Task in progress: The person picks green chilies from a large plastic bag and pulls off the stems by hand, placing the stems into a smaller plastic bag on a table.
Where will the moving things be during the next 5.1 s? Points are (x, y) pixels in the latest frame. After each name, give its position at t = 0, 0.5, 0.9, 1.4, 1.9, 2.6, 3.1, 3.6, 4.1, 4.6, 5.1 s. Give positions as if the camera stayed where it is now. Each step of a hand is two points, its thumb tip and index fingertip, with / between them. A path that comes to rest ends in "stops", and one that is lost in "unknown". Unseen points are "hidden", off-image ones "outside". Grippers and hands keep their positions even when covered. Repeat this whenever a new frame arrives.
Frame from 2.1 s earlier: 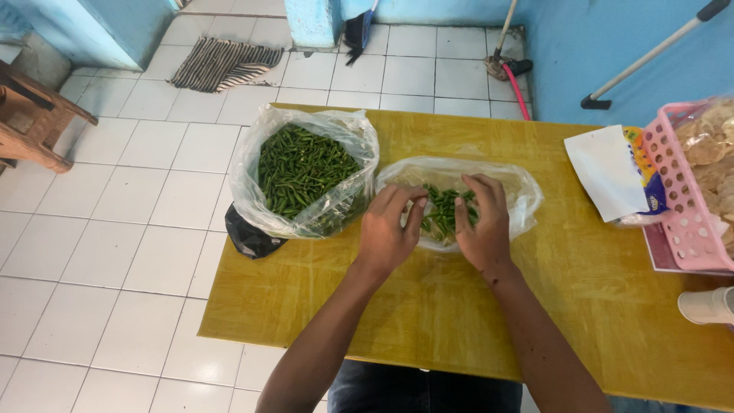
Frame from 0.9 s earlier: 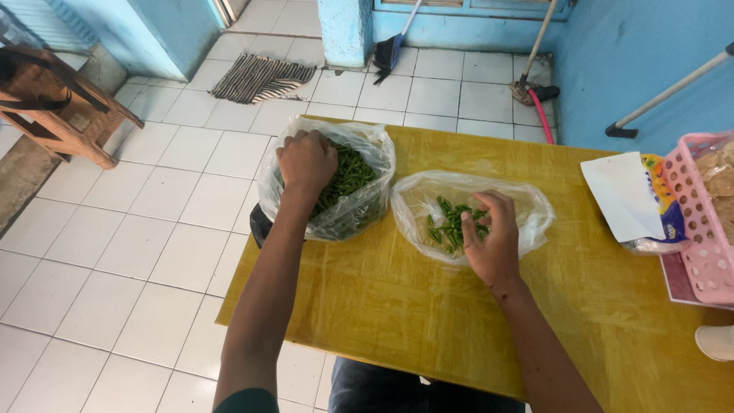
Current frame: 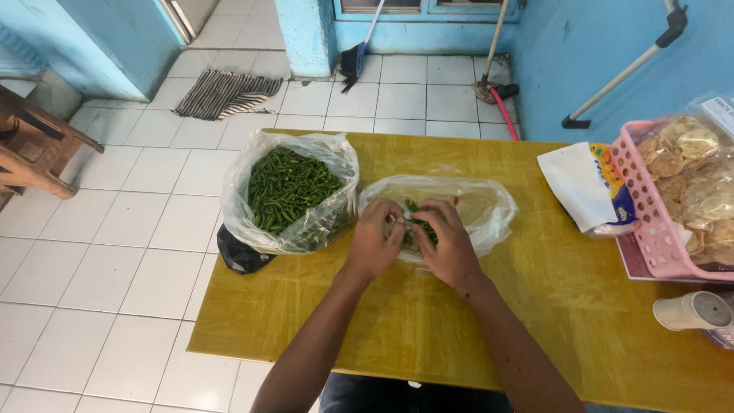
green chili: hidden hidden hidden hidden hidden hidden hidden hidden hidden (331, 174) (415, 216)
left hand: (399, 220)/(398, 214) (412, 221)/(408, 213) (405, 218)/(404, 220) (405, 218)/(411, 227) (409, 221)/(406, 218) (397, 214)/(392, 213) (306, 179)/(301, 163) (292, 159)/(291, 157) (292, 157)/(286, 153) (330, 172)/(334, 165) (411, 222)/(408, 210)
right hand: (413, 229)/(414, 216) (416, 226)/(419, 214) (415, 228)/(417, 216) (418, 225)/(415, 218) (420, 225)/(415, 226) (432, 220)/(435, 195) (431, 218)/(441, 193) (431, 219)/(440, 198) (425, 221)/(429, 205) (423, 224)/(427, 210) (421, 232)/(418, 211)

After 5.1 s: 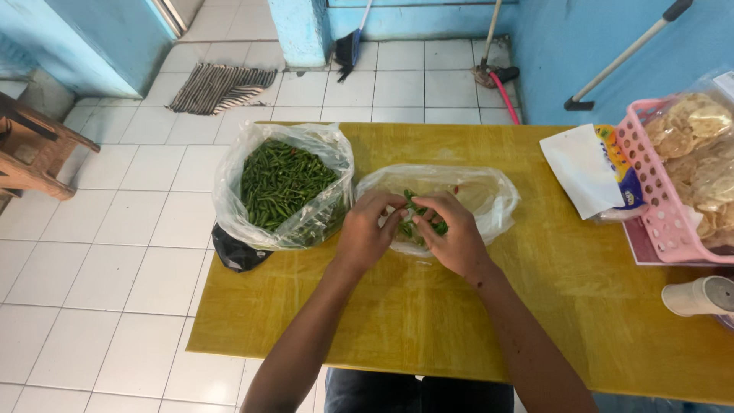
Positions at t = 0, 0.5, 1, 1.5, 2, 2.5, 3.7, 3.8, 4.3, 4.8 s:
left hand: (405, 212)/(402, 199) (405, 215)/(405, 206) (402, 213)/(403, 212) (392, 206)/(392, 200) (286, 171)/(283, 165) (276, 158)/(272, 153) (396, 217)/(399, 212) (396, 216)/(398, 211) (394, 212)/(393, 214) (394, 215)/(396, 208)
right hand: (416, 221)/(413, 201) (416, 218)/(416, 208) (414, 219)/(413, 214) (423, 209)/(427, 185) (428, 207)/(436, 178) (426, 206)/(435, 178) (406, 224)/(409, 213) (406, 225)/(408, 213) (408, 219)/(411, 209) (424, 207)/(432, 187)

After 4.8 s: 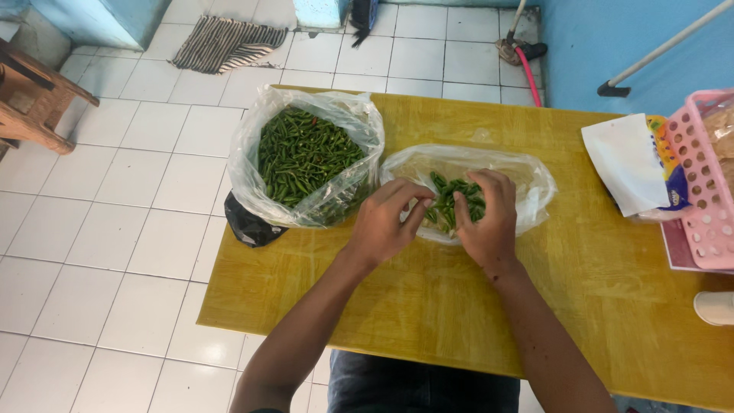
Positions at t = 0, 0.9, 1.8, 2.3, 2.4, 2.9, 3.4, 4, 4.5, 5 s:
left hand: (428, 202)/(431, 195) (258, 154)/(261, 150) (265, 145)/(258, 138) (452, 201)/(438, 201) (453, 209)/(446, 208) (451, 208)/(447, 198) (439, 203)/(434, 193) (434, 201)/(434, 193) (434, 201)/(435, 204) (425, 189)/(424, 188)
right hand: (457, 195)/(469, 174) (462, 190)/(471, 172) (462, 193)/(470, 183) (450, 217)/(461, 196) (450, 226)/(459, 202) (451, 208)/(458, 193) (451, 207)/(456, 193) (449, 208)/(451, 196) (451, 209)/(449, 198) (465, 196)/(466, 191)

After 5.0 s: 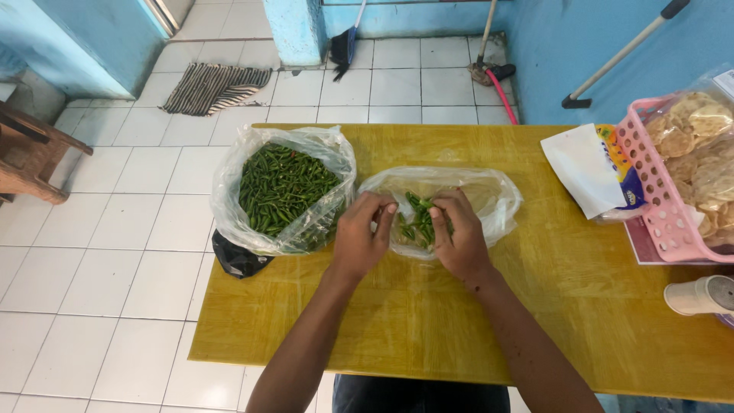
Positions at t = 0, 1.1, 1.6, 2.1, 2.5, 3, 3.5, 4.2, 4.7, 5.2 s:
green chili: hidden hidden hidden (403, 212) (413, 212) (414, 208) (415, 214) (419, 208) hidden hidden
left hand: (393, 206)/(391, 204) (289, 172)/(290, 165) (294, 159)/(285, 160) (394, 213)/(387, 215) (404, 209)/(401, 206) (409, 213)/(405, 206) (409, 216)/(408, 211) (411, 212)/(406, 210) (403, 216)/(405, 210) (323, 190)/(322, 186)
right hand: (431, 209)/(432, 205) (435, 208)/(444, 183) (433, 211)/(441, 189) (419, 218)/(425, 200) (417, 220)/(420, 210) (418, 220)/(424, 203) (420, 222)/(424, 210) (423, 215)/(429, 205) (437, 214)/(444, 183) (432, 214)/(442, 187)

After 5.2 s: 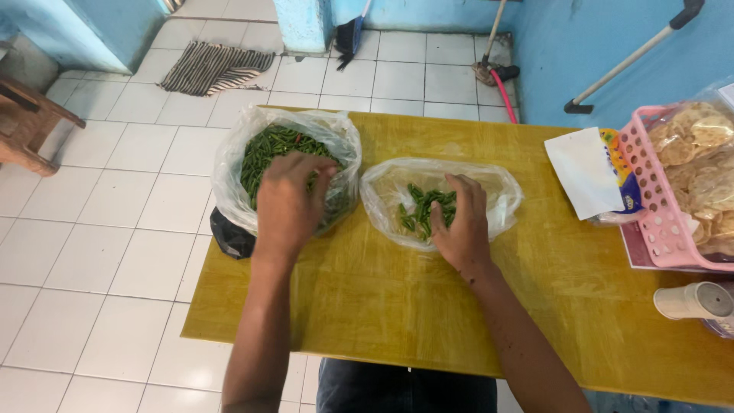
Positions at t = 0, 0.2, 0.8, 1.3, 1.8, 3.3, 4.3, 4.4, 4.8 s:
green chili: hidden hidden hidden hidden (376, 178) (419, 199) hidden hidden hidden
left hand: (330, 171)/(329, 167) (288, 149)/(287, 146) (282, 133)/(279, 130) (284, 141)/(276, 138) (372, 187)/(365, 180) (410, 195)/(406, 201) (270, 133)/(275, 128) (269, 130)/(276, 128) (276, 128)/(274, 126)
right hand: (435, 203)/(447, 176) (433, 204)/(444, 176) (433, 204)/(443, 178) (433, 204)/(440, 183) (422, 210)/(434, 184) (421, 207)/(422, 198) (435, 201)/(444, 177) (435, 201)/(444, 179) (433, 203)/(441, 184)

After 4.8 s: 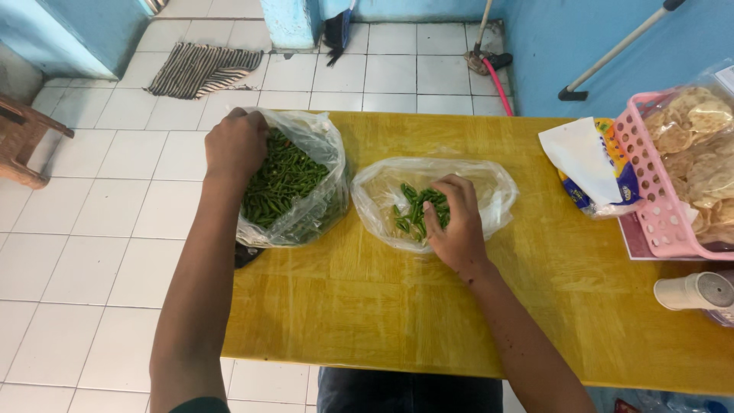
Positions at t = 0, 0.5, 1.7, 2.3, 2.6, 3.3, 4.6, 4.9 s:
green chili: hidden (394, 187) (410, 202) (409, 206) (413, 206) hidden hidden hidden
left hand: (263, 131)/(261, 129) (383, 185)/(380, 179) (403, 205)/(404, 199) (403, 204)/(405, 205) (401, 200)/(405, 210) (399, 201)/(401, 193) (253, 151)/(263, 136) (265, 148)/(261, 134)
right hand: (426, 205)/(433, 184) (411, 216)/(423, 186) (414, 210)/(416, 197) (414, 209)/(413, 201) (418, 208)/(417, 201) (430, 204)/(435, 179) (426, 206)/(430, 186) (426, 203)/(428, 193)

